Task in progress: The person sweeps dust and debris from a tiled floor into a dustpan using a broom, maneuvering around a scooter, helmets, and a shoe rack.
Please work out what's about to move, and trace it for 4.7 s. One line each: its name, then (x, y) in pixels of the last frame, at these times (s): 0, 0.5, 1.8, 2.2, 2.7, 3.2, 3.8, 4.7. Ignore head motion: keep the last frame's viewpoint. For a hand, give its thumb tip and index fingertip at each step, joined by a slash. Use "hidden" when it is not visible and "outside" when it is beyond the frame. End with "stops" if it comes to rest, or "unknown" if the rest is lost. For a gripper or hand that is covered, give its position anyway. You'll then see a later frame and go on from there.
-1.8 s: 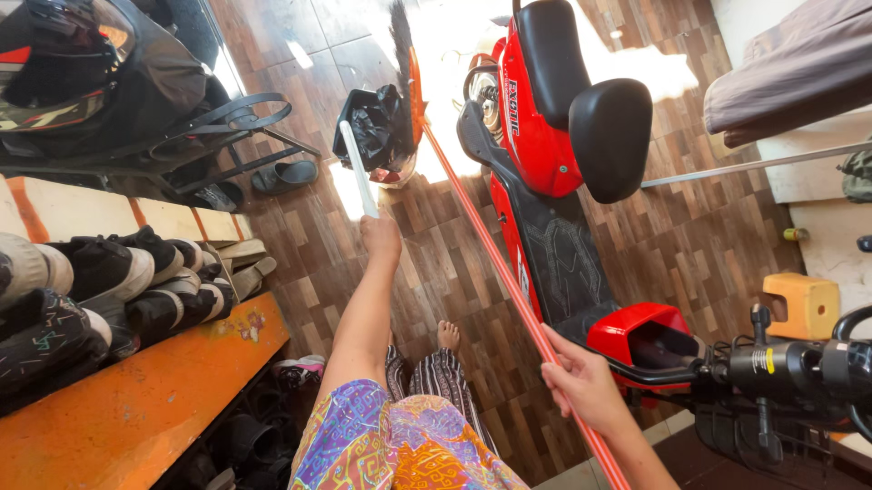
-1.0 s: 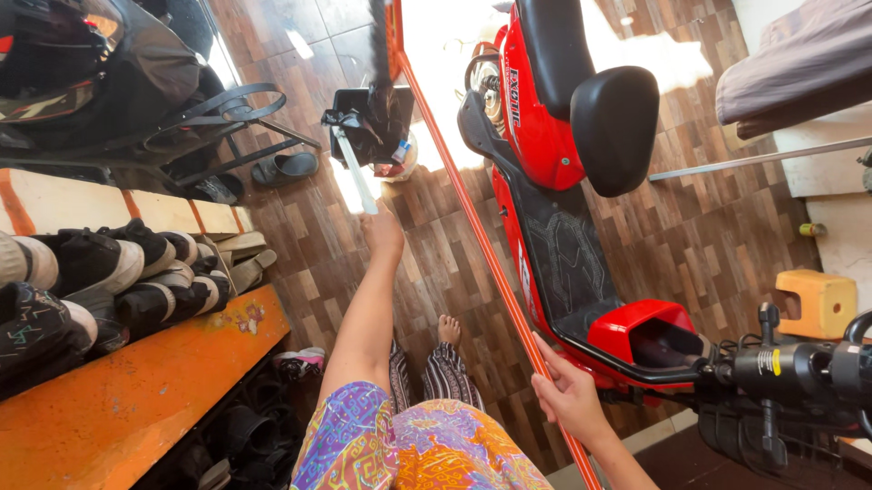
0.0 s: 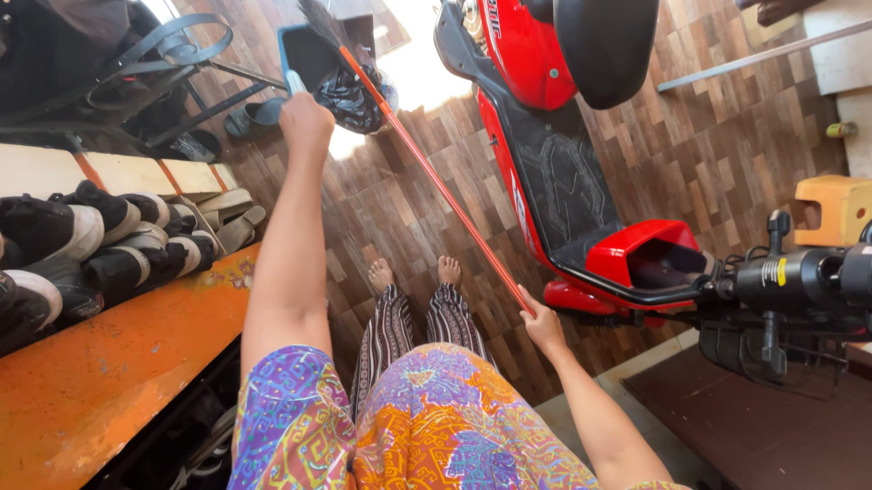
red-handled broom: (436, 184) (437, 177) (454, 188) (441, 180) (425, 165) (451, 171) (477, 167) (470, 147)
blue long-handled dustpan: (316, 61) (286, 76) (315, 104) (293, 94) (257, 114) (289, 76) (293, 40) (312, 62)
left hand: (313, 106)/(313, 108) (290, 116)/(288, 119) (330, 161)/(328, 162) (311, 158)/(310, 166) (275, 180)/(275, 184) (311, 196)/(299, 171) (305, 216)/(271, 186) (304, 208)/(282, 177)
right hand: (521, 312)/(522, 283) (522, 304)/(523, 275) (521, 301)/(523, 282) (517, 298)/(518, 275) (515, 272)/(517, 247) (519, 304)/(521, 276) (543, 325)/(545, 298) (545, 329)/(548, 301)

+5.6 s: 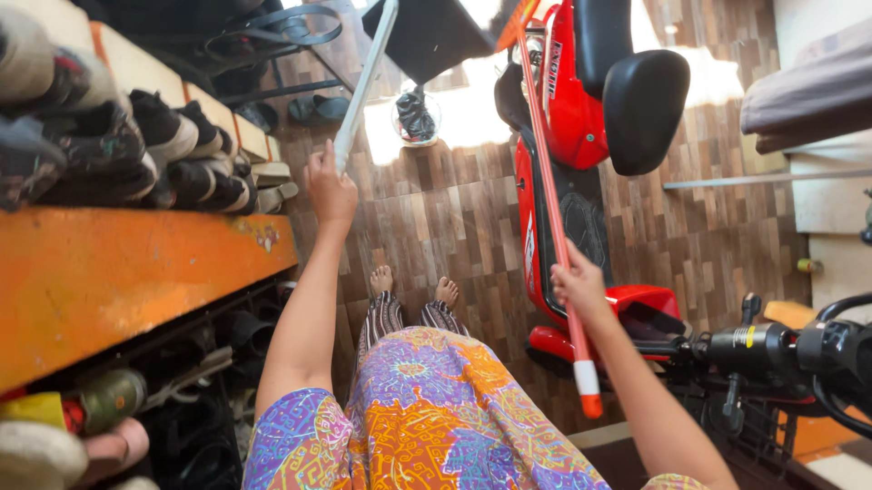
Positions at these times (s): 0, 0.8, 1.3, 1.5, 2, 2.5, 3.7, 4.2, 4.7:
red-handled broom: (548, 184) (428, 314) (395, 240) (376, 220) (419, 268) (423, 264) (528, 95) outside outside
blue long-handled dustpan: (409, 38) (338, 103) (303, 51) (286, 10) outside (360, 8) outside outside outside
small bin with black bag: (416, 118) (416, 118) (416, 118) (416, 118) (416, 118) (416, 118) (416, 118) (416, 118) (381, 60)
left hand: (339, 177)/(329, 142) (269, 210)/(284, 206) (225, 159)/(243, 151) (224, 121)/(243, 117) (252, 85)/(274, 86) (288, 90)/(305, 90) outside outside outside
right hand: (554, 271)/(565, 239) (474, 317)/(463, 308) (439, 275)/(428, 260) (413, 250)/(406, 242) (446, 304)/(436, 292) (475, 320)/(466, 296) (560, 136)/(556, 140) (530, 6)/(519, 4) outside

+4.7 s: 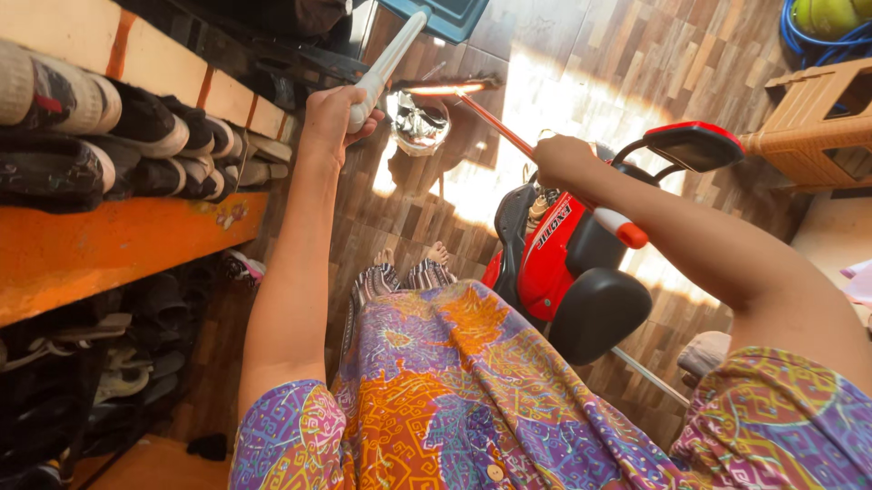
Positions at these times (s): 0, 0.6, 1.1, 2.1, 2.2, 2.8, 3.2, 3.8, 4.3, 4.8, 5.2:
red-handled broom: (507, 133) (481, 233) (440, 251) (494, 194) (511, 181) (445, 54) (458, 79) (557, 69) (572, 92) (563, 149) (652, 73)
blue long-handled dustpan: (429, 16) (441, 41) (435, 49) (461, 0) outside outside outside outside outside outside outside
small bin with black bag: (420, 122) (401, 223) (361, 261) (339, 270) stops
left hand: (359, 93)/(373, 98) (363, 109)/(375, 113) (362, 116)/(373, 118) (354, 49)/(367, 61) (362, 31)/(375, 45) outside outside outside outside outside outside
right hand: (550, 175)/(547, 168) (540, 264)/(520, 242) (478, 276)/(466, 258) (526, 207)/(523, 211) (556, 206)/(546, 208) (473, 106)/(466, 102) (501, 122)/(493, 121) (608, 85)/(605, 81) (615, 108)/(605, 104) (616, 152)/(617, 152) (707, 84)/(700, 85)

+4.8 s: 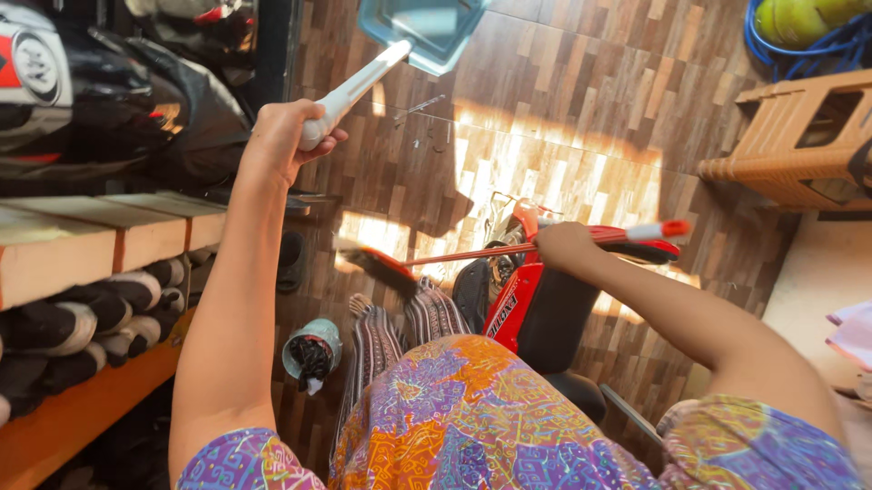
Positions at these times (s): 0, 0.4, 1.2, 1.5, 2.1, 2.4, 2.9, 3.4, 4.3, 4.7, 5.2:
red-handled broom: (490, 253) (566, 177) (500, 142) (399, 116) (458, 74) (453, 57) (619, 10) (566, 82) (492, 178) (555, 189) (497, 204)
blue long-handled dustpan: (420, 30) (445, 28) outside outside outside outside (386, 2) (365, 85) (362, 113) (360, 125) (368, 132)
left hand: (317, 107)/(331, 114) (337, 91)/(351, 100) outside/(340, 0) outside outside outside (338, 93)/(342, 102) (333, 135)/(335, 148) (333, 128)/(326, 140) (318, 149)/(314, 150) (320, 157)/(319, 161)
right hand: (544, 254)/(547, 251) (622, 190)/(618, 186) (552, 181)/(555, 174) (436, 138)/(443, 131) (491, 115)/(495, 118) (479, 98)/(480, 105) (649, 67)/(653, 69) (616, 131)/(607, 107) (544, 237)/(538, 210) (577, 262)/(590, 247) (538, 284)/(541, 266)

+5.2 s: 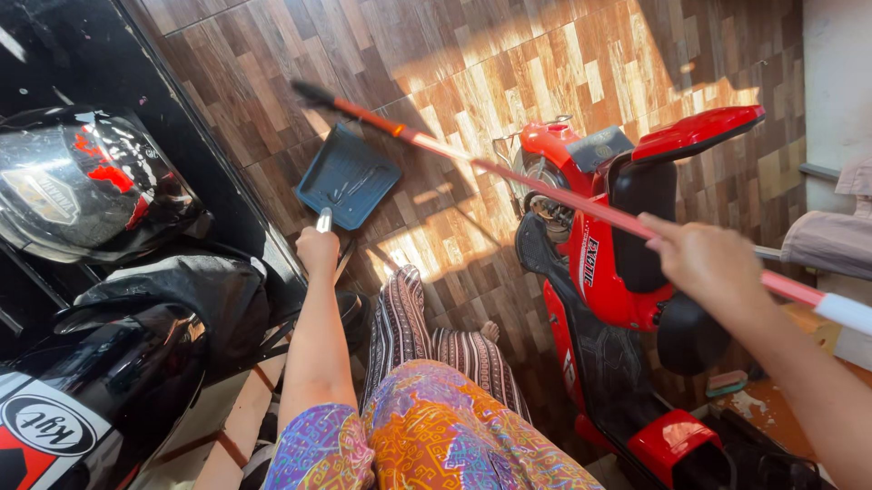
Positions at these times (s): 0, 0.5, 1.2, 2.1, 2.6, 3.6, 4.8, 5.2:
red-handled broom: (545, 186) (503, 212) (491, 226) (557, 186) (733, 126) (779, 105) outside outside
blue long-handled dustpan: (346, 181) (346, 206) (345, 194) (398, 156) (419, 140) (550, 13) outside outside
left hand: (323, 238)/(324, 241) (324, 258)/(327, 262) (326, 241)/(323, 244) (387, 204)/(384, 209) (392, 174)/(389, 173) (527, 32)/(516, 31) outside outside
right hand: (648, 246)/(635, 224) (572, 243)/(563, 219) (579, 269)/(573, 251) (619, 232)/(620, 221) (825, 197)/(828, 176) (827, 147)/(823, 135) outside outside

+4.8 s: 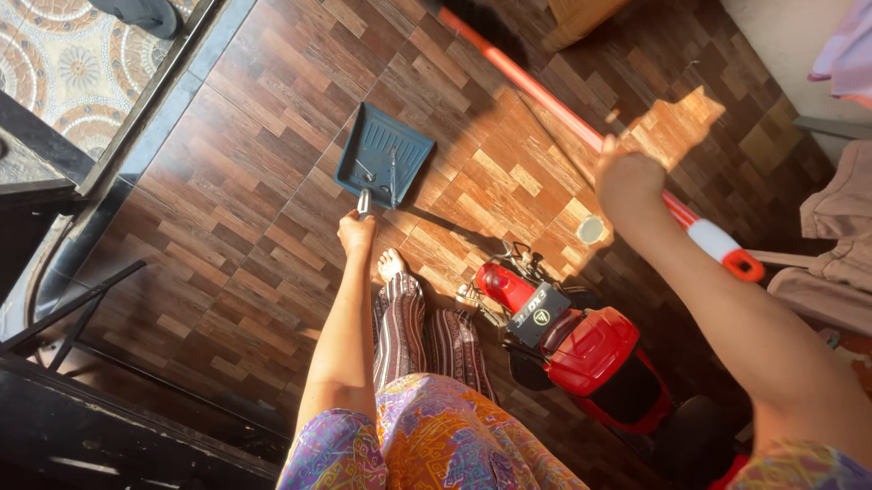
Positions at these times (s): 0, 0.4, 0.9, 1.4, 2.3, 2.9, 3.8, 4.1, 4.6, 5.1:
red-handled broom: (572, 122) (571, 120) (463, 57) outside outside (44, 50) (25, 444) outside (134, 488) (127, 488)
blue long-handled dustpan: (381, 158) (369, 156) (326, 161) (322, 162) (234, 196) (237, 225) (246, 234) stops
left hand: (369, 218)/(352, 212) (356, 214)/(342, 209) (317, 220)/(304, 218) (312, 224)/(302, 224) (246, 247)/(242, 250) (256, 271)/(257, 273) outside outside/(43, 474) outside/(80, 464) (71, 487)/(78, 462)
right hand: (614, 167)/(613, 142) (679, 147)/(663, 127) (524, 73)/(519, 57) outside outside outside outside outside outside (46, 318)/(33, 315)

